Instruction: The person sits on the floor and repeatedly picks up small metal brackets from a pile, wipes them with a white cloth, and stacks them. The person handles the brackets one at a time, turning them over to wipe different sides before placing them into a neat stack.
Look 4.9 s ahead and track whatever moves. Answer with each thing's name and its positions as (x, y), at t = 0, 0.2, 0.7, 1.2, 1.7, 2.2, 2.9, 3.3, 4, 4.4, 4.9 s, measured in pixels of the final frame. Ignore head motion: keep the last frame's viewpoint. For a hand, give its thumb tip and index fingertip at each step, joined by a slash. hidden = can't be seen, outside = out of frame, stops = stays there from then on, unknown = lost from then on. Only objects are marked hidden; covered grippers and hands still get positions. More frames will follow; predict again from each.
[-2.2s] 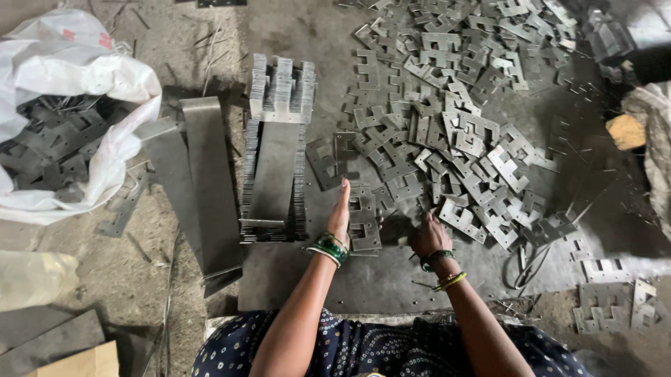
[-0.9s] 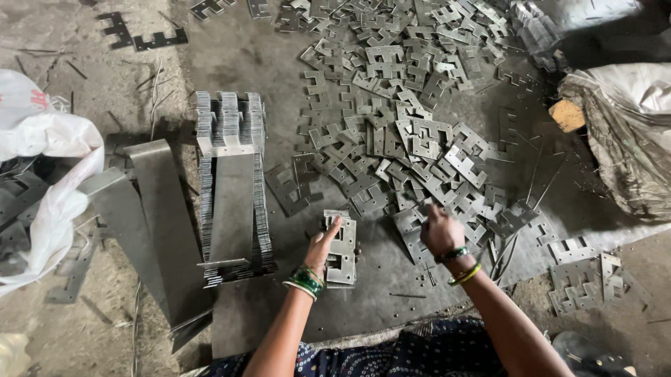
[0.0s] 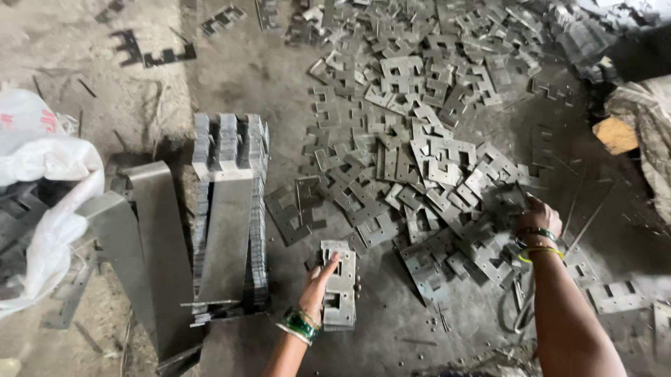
stack of E-shaped metal plates: (338, 286) (341, 285) (340, 280) (344, 278) (353, 282) (332, 272) (324, 282) stops
left hand: (334, 255)/(343, 260) (338, 258)/(344, 263) (336, 253)/(344, 253) (326, 249)/(334, 239) (326, 250)/(344, 239) (302, 243)/(318, 237) (301, 253)/(312, 239) (298, 247)/(309, 234) (307, 247)/(314, 240) (295, 248)/(306, 235) (313, 250)/(326, 242)
right hand: (520, 208)/(523, 193) (499, 225)/(499, 208) (425, 252)/(420, 235) (457, 292)/(456, 262) (419, 250)/(418, 234) (382, 234)/(386, 216) (405, 214)/(398, 191) (385, 235)/(380, 212) (385, 218)/(379, 193) (394, 217)/(375, 207) (396, 224)/(379, 216)

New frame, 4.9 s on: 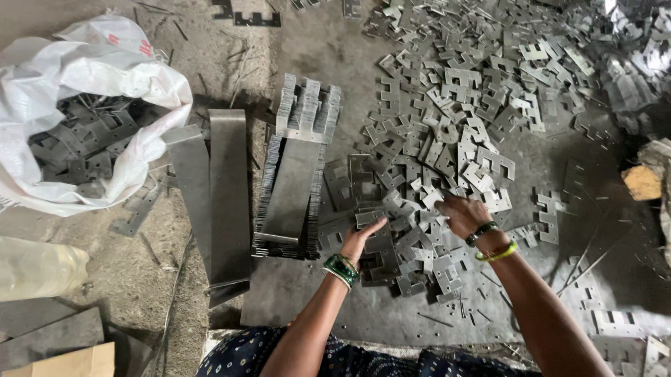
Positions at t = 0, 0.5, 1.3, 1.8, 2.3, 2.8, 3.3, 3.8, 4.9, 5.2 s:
stack of E-shaped metal plates: (377, 249) (378, 243) (379, 244) (380, 244) (377, 243) (378, 243) (374, 240) (371, 236) (373, 254) (372, 248)
left hand: (374, 221)/(382, 218) (371, 216)/(379, 210) (369, 213)/(376, 206) (366, 210)/(377, 209) (369, 208)/(382, 213) (364, 214)/(371, 208) (355, 211)/(361, 203) (352, 207)/(362, 203) (359, 222)/(367, 214) (357, 218)/(363, 210)
right hand: (450, 217)/(435, 206) (420, 246)/(401, 229) (407, 273)/(415, 250) (416, 259)/(413, 230) (444, 239)/(443, 229) (409, 242)/(396, 228) (395, 235)/(386, 220) (403, 237)/(392, 218) (439, 213)/(446, 195) (437, 222)/(454, 217)

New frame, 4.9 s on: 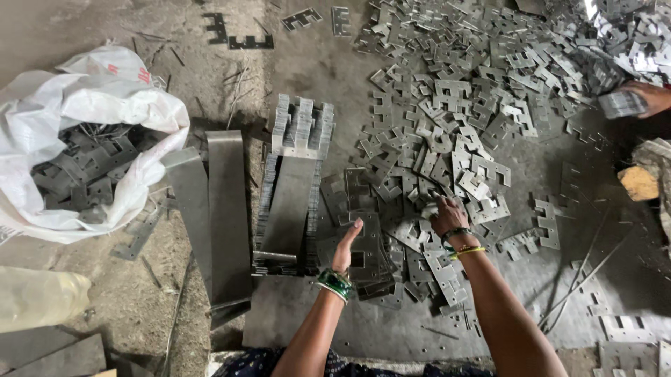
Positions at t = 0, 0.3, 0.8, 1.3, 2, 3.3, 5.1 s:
stack of E-shaped metal plates: (369, 259) (368, 253) (372, 254) (333, 196) (282, 217) hidden hidden
left hand: (354, 228)/(361, 220) (351, 224)/(357, 216) (354, 223)/(369, 221) (340, 204)/(341, 191) (243, 178)/(246, 179) (377, 235)/(365, 221) (386, 264)/(393, 250)
right hand: (431, 216)/(437, 198) (431, 225)/(447, 219) (427, 211)/(430, 194) (366, 210)/(380, 179) (293, 239)/(311, 184) (417, 240)/(419, 218) (450, 274)/(459, 263)

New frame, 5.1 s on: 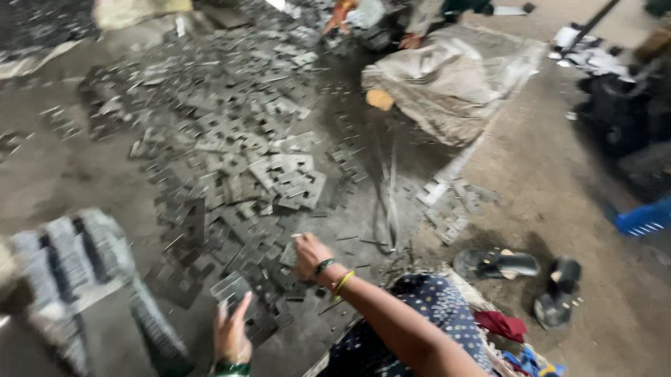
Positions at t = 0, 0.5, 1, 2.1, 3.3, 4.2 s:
stack of E-shaped metal plates: (241, 306) (239, 297) (248, 291) (247, 301) (238, 293) (229, 298)
left hand: (242, 303)/(242, 285) (227, 281)/(228, 275) (235, 280)/(236, 272) (222, 283)/(234, 273) (205, 284)/(235, 275) (189, 295)/(198, 280)
right hand: (299, 260)/(300, 245) (310, 259)/(309, 244) (313, 264)/(314, 244) (324, 257)/(305, 252) (291, 250)/(281, 239) (258, 250)/(232, 245)

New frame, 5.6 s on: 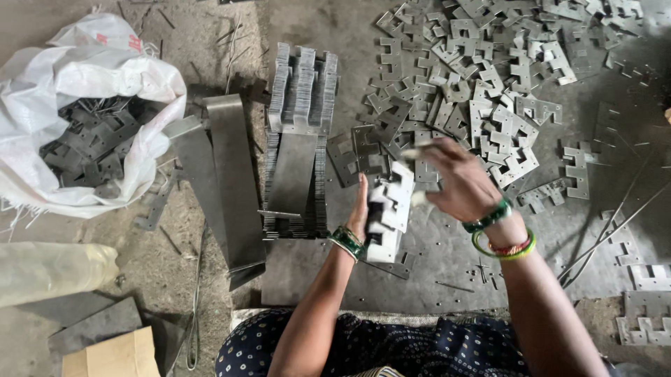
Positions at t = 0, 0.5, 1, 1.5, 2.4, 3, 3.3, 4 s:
left hand: (359, 179)/(368, 182) (375, 187)/(377, 185) (369, 188)/(375, 187) (379, 187)/(386, 188) (380, 193)/(381, 192) (376, 190)/(380, 190) (373, 189)/(379, 184) (370, 191)/(366, 187)
right hand: (432, 193)/(424, 164) (410, 263)/(405, 247) (435, 243)/(437, 233) (447, 136)/(469, 123) (456, 154)/(468, 146) (483, 155)/(484, 150) (432, 201)/(432, 184) (456, 175)/(452, 170)

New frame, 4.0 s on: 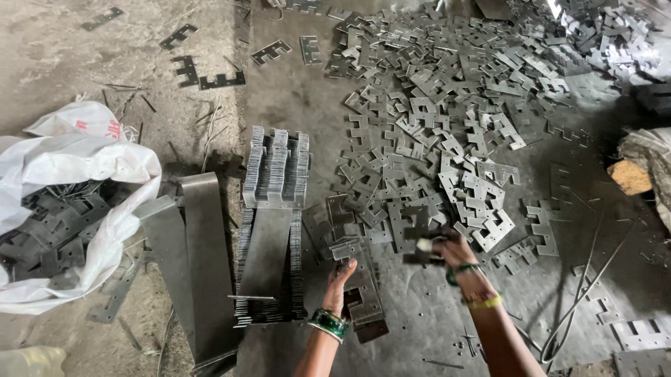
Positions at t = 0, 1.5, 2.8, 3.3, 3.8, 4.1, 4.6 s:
stack of E-shaped metal plates: (361, 291) (357, 280) (328, 245) (286, 216) (264, 208) stops
left hand: (350, 264)/(347, 257) (341, 257)/(350, 249) (341, 249)/(325, 219) (272, 203)/(253, 174) (188, 184)/(211, 165) (267, 277)/(253, 258) (289, 307)/(282, 300)
right hand: (434, 239)/(429, 234) (398, 222)/(401, 222) (361, 251)/(365, 204) (294, 231)/(304, 201) (270, 231)/(307, 188) (266, 233)/(275, 188) (274, 226)/(265, 192)

